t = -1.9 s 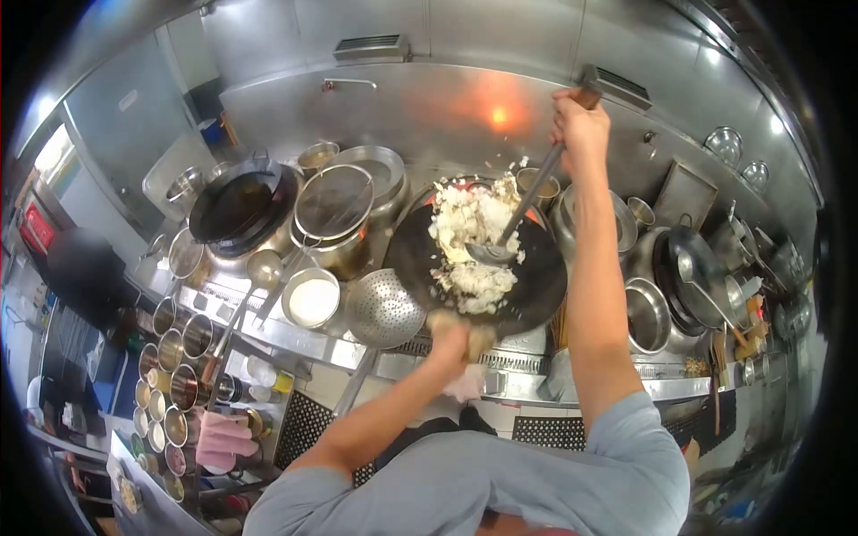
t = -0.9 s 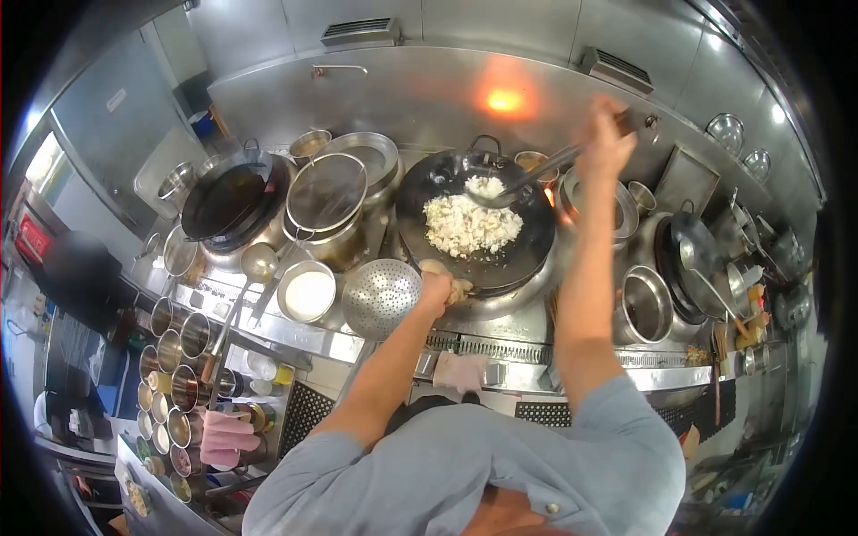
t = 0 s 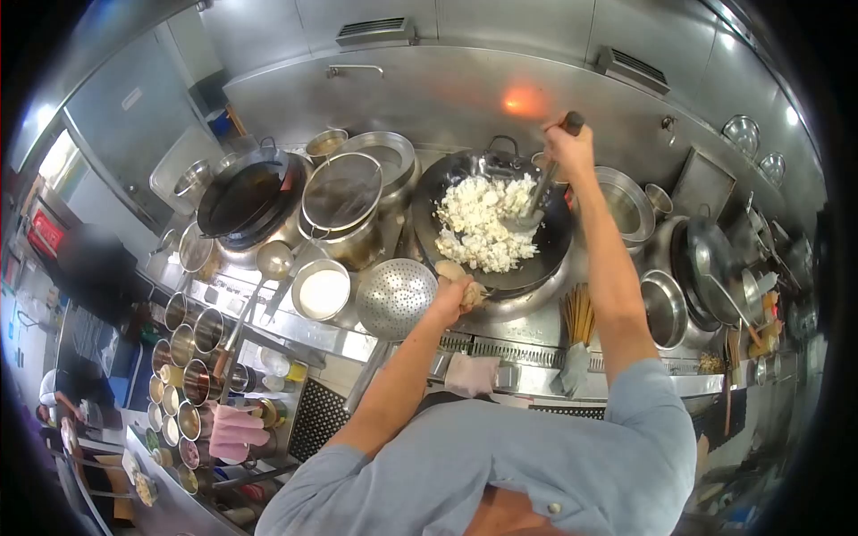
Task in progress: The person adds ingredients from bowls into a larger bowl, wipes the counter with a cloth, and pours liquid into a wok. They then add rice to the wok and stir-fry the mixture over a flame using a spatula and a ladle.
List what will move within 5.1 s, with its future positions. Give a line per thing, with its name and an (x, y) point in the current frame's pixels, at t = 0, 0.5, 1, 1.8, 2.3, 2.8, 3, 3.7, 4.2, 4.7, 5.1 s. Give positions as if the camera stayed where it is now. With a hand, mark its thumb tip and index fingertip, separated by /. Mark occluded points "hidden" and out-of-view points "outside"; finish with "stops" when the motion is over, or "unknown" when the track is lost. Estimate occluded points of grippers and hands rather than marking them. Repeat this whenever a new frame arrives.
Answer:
black wok with rice: (491, 222) (486, 221) (488, 227) (484, 257) (486, 258) (490, 226) (489, 223) (498, 221) (498, 221) (501, 221) (488, 243)
long metal ladle with wooden grip: (543, 184) (517, 177) (532, 225) (528, 177) (541, 193) (572, 162) (528, 218) (517, 279) (517, 279) (503, 275) (529, 212)
beige cloth: (461, 283) (463, 284) (465, 293) (465, 345) (470, 324) (458, 281) (463, 282) (423, 382) (442, 331) (456, 276) (473, 307)
left hand: (470, 276)/(462, 276) (470, 276)/(465, 278) (473, 289)/(481, 291) (477, 327)/(482, 334) (474, 316)/(488, 319) (468, 279)/(471, 288) (468, 273)/(473, 281) (413, 380)/(428, 373) (427, 315)/(454, 316) (475, 272)/(483, 275) (475, 304)/(484, 305)
right hand: (548, 135)/(547, 136) (535, 119)/(535, 117) (555, 181)/(552, 177) (552, 104)/(555, 105) (569, 99)/(570, 96) (619, 94)/(618, 91) (555, 190)/(556, 191) (519, 411)/(523, 409) (514, 412)/(516, 404) (489, 323)/(501, 311) (549, 138)/(544, 132)

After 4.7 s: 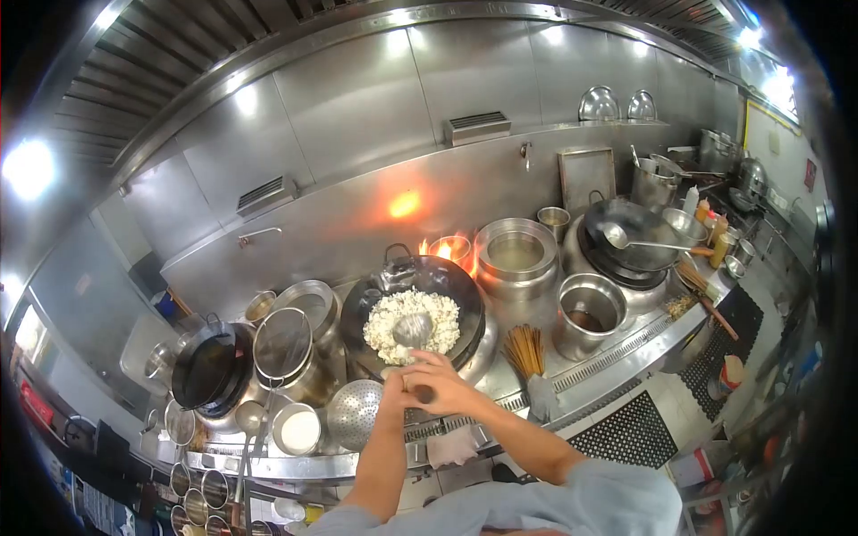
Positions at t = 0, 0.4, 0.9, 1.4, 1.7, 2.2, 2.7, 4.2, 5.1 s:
black wok with rice: (412, 316) (403, 338) (405, 354) (401, 344) (404, 352) (400, 333) (396, 322) (400, 343) (402, 343)
long metal ladle with wooden grip: (417, 356) (415, 300) (405, 282) (419, 282) (422, 278) (443, 266) (396, 284) (427, 296) (412, 296)
beige cloth: (394, 375) (414, 393) (423, 430) (417, 404) (421, 431) (407, 394) (402, 379) (418, 401) (406, 386)
left hand: (408, 366)/(417, 365) (414, 389)/(422, 387) (414, 401)/(430, 405) (412, 392)/(422, 396) (419, 406)/(427, 408) (404, 386)/(402, 385) (403, 370)/(401, 373) (417, 383)/(416, 394) (411, 380)/(413, 391)
right hand: (414, 395)/(418, 382) (389, 241)/(385, 239) (385, 228)/(384, 227) (396, 218)/(395, 217) (407, 216)/(405, 215) (453, 190)/(447, 184) (385, 248)/(385, 249) (431, 246)/(432, 245) (380, 226)/(380, 227)

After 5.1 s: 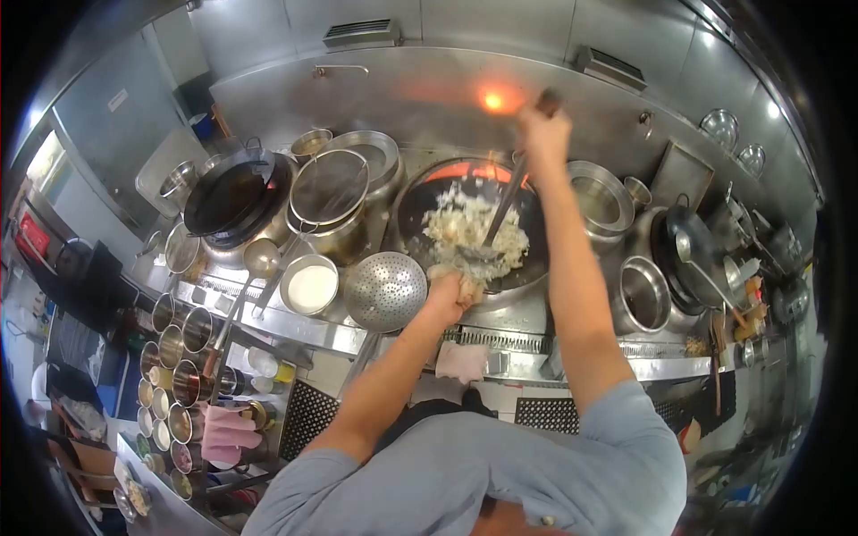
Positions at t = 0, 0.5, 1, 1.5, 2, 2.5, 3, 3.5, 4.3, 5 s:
black wok with rice: (472, 236) (477, 228) (473, 208) (476, 210) (477, 211) (483, 240) (479, 221) (475, 252) (472, 209) (478, 207)
long metal ladle with wooden grip: (509, 193) (511, 184) (506, 204) (525, 176) (524, 149) (523, 197) (503, 190) (530, 172) (503, 207) (529, 178)
beige cloth: (459, 284) (460, 312) (454, 268) (452, 271) (453, 270) (463, 297) (460, 292) (457, 343) (449, 268) (450, 268)
left hand: (465, 280)/(464, 292) (462, 295)/(463, 306) (458, 261)/(458, 263) (456, 260)/(458, 263) (457, 260)/(460, 264) (469, 280)/(474, 292) (462, 281)/(458, 298) (464, 314)/(465, 326) (453, 259)/(451, 264) (455, 262)/(455, 266)
right hand: (525, 106)/(524, 108) (535, 129)/(537, 124) (522, 165)/(519, 164) (524, 124)/(522, 126) (543, 105)/(541, 103) (561, 136)/(563, 136) (527, 114)/(528, 115) (556, 104)/(557, 104) (519, 162)/(520, 161) (536, 130)/(534, 127)

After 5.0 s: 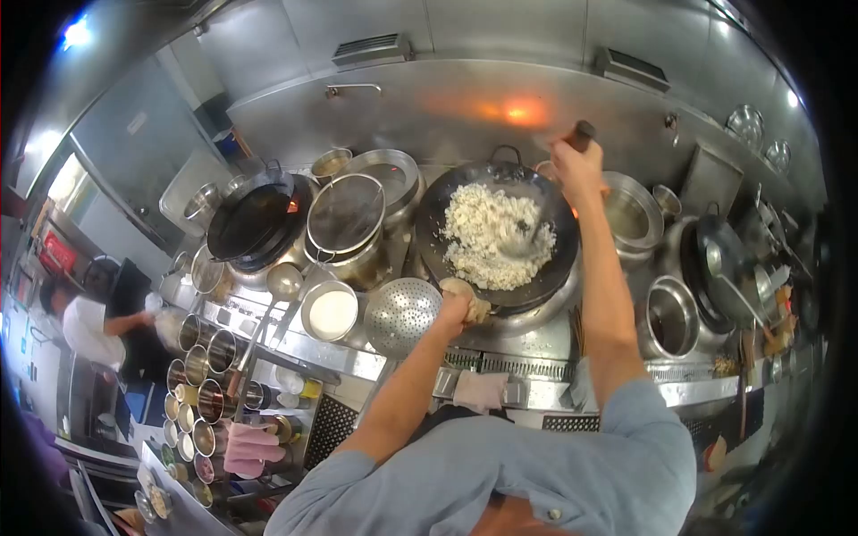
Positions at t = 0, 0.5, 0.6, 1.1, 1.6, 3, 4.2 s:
black wok with rice: (495, 234) (493, 235) (497, 234) (493, 263) (495, 255) (491, 238) (496, 235)
long metal ladle with wooden grip: (544, 208) (529, 203) (560, 193) (535, 223) (510, 207) (506, 222) (524, 231)
beige cloth: (466, 299) (467, 300) (466, 299) (476, 324) (471, 343) (467, 297) (473, 303)
left hand: (472, 292)/(472, 297) (470, 291)/(472, 292) (470, 292)/(474, 293) (478, 312)/(486, 319) (475, 329)/(477, 346) (475, 291)/(461, 290) (482, 299)/(478, 302)
right hand: (550, 154)/(547, 150) (548, 128)/(550, 128) (585, 131)/(584, 133) (560, 142)/(563, 145) (528, 127)/(530, 131) (528, 172)/(527, 171) (560, 167)/(560, 164)

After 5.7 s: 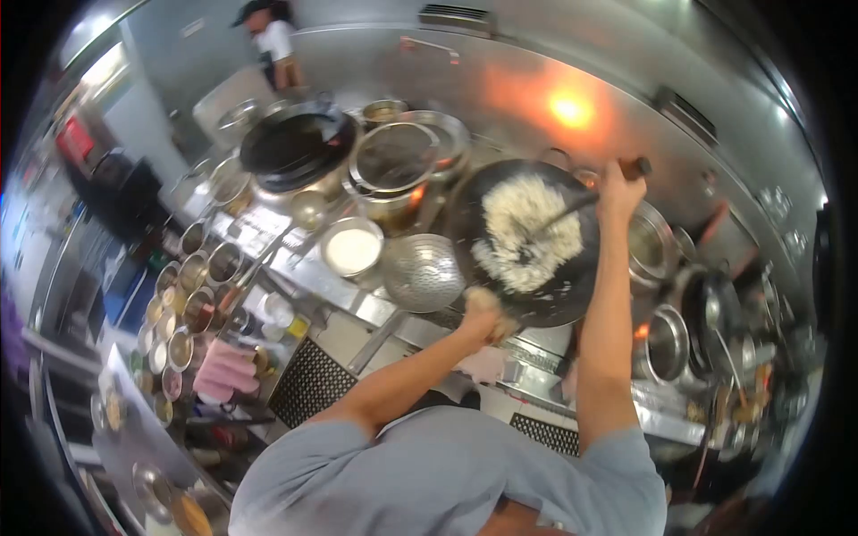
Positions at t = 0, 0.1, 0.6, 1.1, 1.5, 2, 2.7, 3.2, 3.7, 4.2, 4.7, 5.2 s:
black wok with rice: (526, 243) (520, 262) (533, 228) (530, 221) (530, 221) (530, 221) (530, 221) (530, 224) (524, 224) (514, 266) (523, 242) (527, 234)
long metal ladle with wooden grip: (570, 209) (596, 205) (618, 216) (551, 190) (526, 165) (545, 204) (606, 201) (624, 208) (579, 228) (591, 171) (582, 219) (574, 212)
beige cloth: (492, 315) (481, 342) (500, 281) (298, 317) (294, 299) (304, 324) (380, 368) (504, 276) (501, 284) (487, 354) (509, 288) (492, 310)
left hand: (504, 305)/(499, 315) (499, 321)/(495, 330) (508, 278)/(506, 281) (306, 324)/(300, 306) (298, 306)/(289, 289) (302, 321)/(308, 325) (352, 377)/(369, 366) (506, 260)/(509, 268) (504, 277)/(510, 280) (503, 329)/(506, 330) (513, 291)/(519, 294) (497, 303)/(496, 302)
right hand: (614, 153)/(616, 152) (642, 149)/(644, 149) (690, 181)/(694, 177) (589, 157)/(588, 153) (564, 124)/(565, 119) (589, 152)/(591, 149) (639, 165)/(639, 163) (665, 188)/(669, 188) (613, 180)/(613, 180) (610, 109)/(607, 104) (613, 145)/(612, 141) (608, 167)/(613, 164)

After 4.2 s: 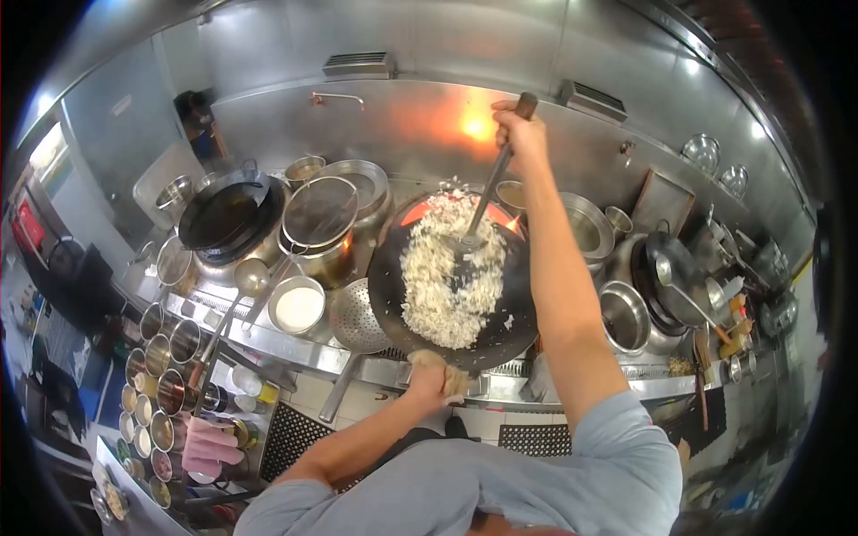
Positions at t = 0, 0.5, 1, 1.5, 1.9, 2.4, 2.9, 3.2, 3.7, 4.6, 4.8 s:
black wok with rice: (452, 288) (454, 264) (459, 256) (455, 244) (454, 245) (455, 243) (458, 243) (456, 245) (457, 243) (459, 259) (455, 268)
long metal ladle with wooden grip: (492, 182) (492, 227) (485, 224) (483, 231) (464, 205) (490, 206) (515, 188) (466, 215) (452, 207) (493, 202) (497, 193)
beige cloth: (442, 374) (446, 309) (440, 334) (435, 297) (434, 296) (435, 295) (436, 296) (437, 297) (438, 298) (449, 332) (452, 325)
left hand: (451, 348)/(455, 348) (451, 310)/(457, 312) (442, 326)/(441, 325) (438, 288)/(436, 286) (444, 286)/(437, 287) (440, 288)/(436, 287) (441, 288)/(433, 289) (440, 287)/(437, 289) (441, 287)/(438, 288) (451, 328)/(451, 326) (454, 321)/(451, 330)
right hand: (497, 120)/(495, 116) (505, 153)/(503, 149) (508, 174)/(511, 169) (505, 193)/(506, 194) (481, 154)/(480, 158) (504, 159)/(503, 159) (534, 146)/(533, 145) (495, 163)/(496, 163) (479, 150)/(480, 149) (514, 148)/(515, 151) (520, 120)/(520, 121)

